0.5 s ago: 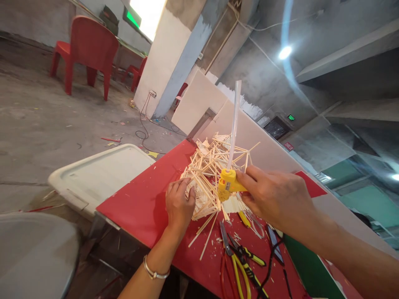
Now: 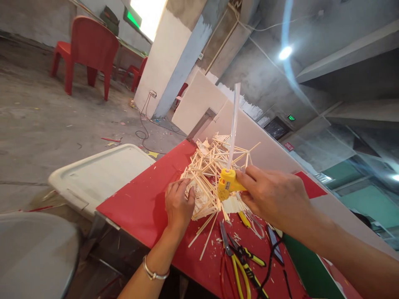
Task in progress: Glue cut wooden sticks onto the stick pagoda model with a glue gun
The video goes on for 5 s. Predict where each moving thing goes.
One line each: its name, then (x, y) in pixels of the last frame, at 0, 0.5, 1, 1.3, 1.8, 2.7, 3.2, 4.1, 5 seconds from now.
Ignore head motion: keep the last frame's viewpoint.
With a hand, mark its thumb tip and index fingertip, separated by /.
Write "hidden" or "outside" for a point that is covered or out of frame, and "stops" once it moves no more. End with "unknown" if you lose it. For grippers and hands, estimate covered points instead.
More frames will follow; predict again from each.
yellow hot glue gun: (228, 183) (229, 184) (227, 184) (226, 182) (228, 186) (294, 237) (248, 227) (256, 238) (258, 242)
left hand: (190, 188)/(192, 181) (190, 188)/(192, 180) (189, 188)/(192, 181) (189, 189)/(191, 182) (189, 189)/(191, 182) (186, 196)/(182, 209) (221, 233)/(222, 237) (225, 236)/(223, 239) (232, 229)/(227, 238)
right hand: (249, 186)/(242, 182) (251, 189)/(246, 185) (249, 187)/(243, 185) (246, 184)/(240, 180) (249, 190)/(243, 187) (304, 249)/(301, 261) (264, 232)/(258, 239) (273, 239)/(268, 236) (235, 228)/(229, 231)

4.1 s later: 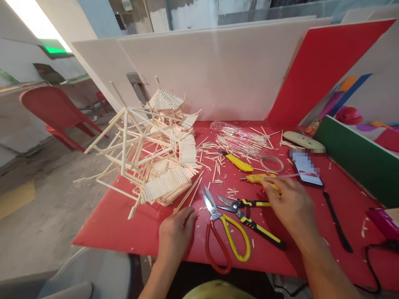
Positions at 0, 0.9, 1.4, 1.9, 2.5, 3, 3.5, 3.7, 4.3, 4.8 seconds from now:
short cut wooden stick: hidden hidden (231, 188) (179, 226) (128, 218) (135, 208) (140, 205) stops
left hand: (194, 213)/(197, 215) (188, 209)/(188, 219) (184, 217)/(186, 212) (170, 230)/(180, 227) (102, 230)/(118, 219) (113, 217)/(125, 212) (124, 213)/(129, 213) (127, 214)/(134, 213) (122, 216)/(132, 214) (127, 219)/(133, 211)
right hand: (265, 183)/(264, 179) (195, 204)/(195, 207) (232, 186)/(232, 188) (186, 234)/(176, 230) (149, 254)/(145, 254) (155, 244)/(150, 243) (160, 242)/(152, 241) (159, 243)/(152, 242) (161, 241)/(154, 242) (163, 242)/(154, 243)

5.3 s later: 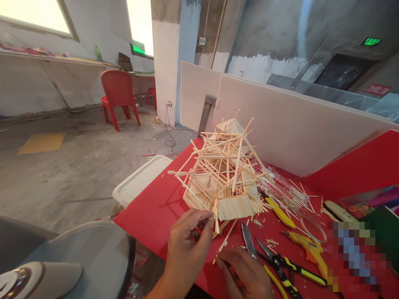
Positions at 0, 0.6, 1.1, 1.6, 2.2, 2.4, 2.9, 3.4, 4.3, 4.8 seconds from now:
yellow hot glue gun: (310, 247) (310, 247) (310, 247) (310, 247) (310, 247) (310, 247) (310, 247) (310, 242) (231, 261) (297, 246)
left hand: (212, 220)/(217, 220) (212, 221)/(217, 221) (213, 254)/(207, 283) (201, 246)/(190, 272) (272, 294)/(290, 267) (263, 271)/(273, 275) (235, 252)/(225, 262) (239, 232)/(219, 217) (239, 253)/(232, 254) (239, 250)/(233, 271)
right hand: (224, 262)/(219, 259) (224, 262)/(219, 259) (221, 270)/(217, 240) (261, 258)/(257, 255) outside/(272, 296) (313, 293)/(299, 280) (306, 259)/(297, 253) (320, 258)/(321, 255) (240, 282)/(236, 253) (298, 260)/(292, 251)

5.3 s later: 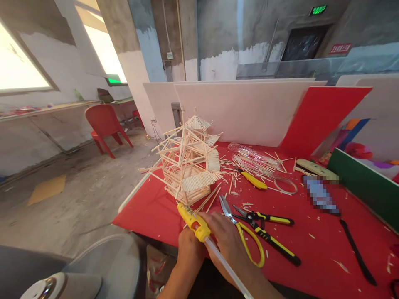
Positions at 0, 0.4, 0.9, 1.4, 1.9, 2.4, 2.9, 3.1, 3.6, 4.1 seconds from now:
yellow hot glue gun: (195, 223) (250, 203) (286, 207) (288, 210) stops
left hand: (206, 225)/(209, 232) (206, 222)/(213, 225) (208, 202)/(215, 207) (234, 236)/(243, 241) (203, 218)/(202, 233) (228, 224)/(231, 216) (218, 219)/(215, 219) (206, 213)/(207, 211) (217, 212)/(214, 226) (210, 211)/(208, 227)
right hand: (206, 230)/(198, 213) (250, 212)/(250, 203) (295, 211)/(293, 217) (222, 233)/(213, 232) (242, 244)/(227, 222) (243, 227)/(230, 204) (218, 231)/(217, 228) (221, 222)/(218, 226) (219, 220)/(209, 214) (210, 215)/(207, 222)

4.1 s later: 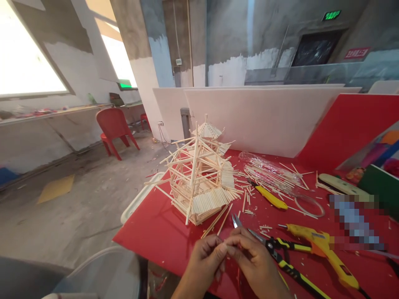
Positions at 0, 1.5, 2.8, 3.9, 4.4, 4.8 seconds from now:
tiny wooden stick piece: (223, 243) (221, 234) (221, 234) (223, 233) (225, 233) (226, 234)
left hand: (228, 242)/(224, 259) (225, 239)/(223, 255) (224, 237)/(220, 249) (222, 236)/(220, 244) (230, 237)/(230, 242) (231, 236)/(229, 237)
right hand: (227, 246)/(223, 253) (226, 242)/(215, 239) (227, 241)/(216, 236) (237, 235)/(228, 239) (229, 231)/(224, 238) (230, 232)/(226, 237)

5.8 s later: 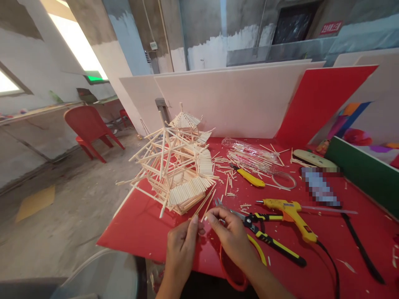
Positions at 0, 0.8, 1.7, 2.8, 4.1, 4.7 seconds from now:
tiny wooden stick piece: (206, 218) (199, 219) (202, 224) (205, 218) (215, 208) (216, 204)
left hand: (202, 222)/(205, 227) (200, 221)/(203, 227) (208, 226)/(209, 231) (207, 222)/(209, 219) (217, 211)/(216, 211) (218, 206)/(219, 209)
right hand: (209, 214)/(206, 221) (205, 223)/(197, 217) (206, 226)/(199, 222) (212, 221)/(204, 218) (221, 213)/(214, 212) (219, 209)/(216, 206)

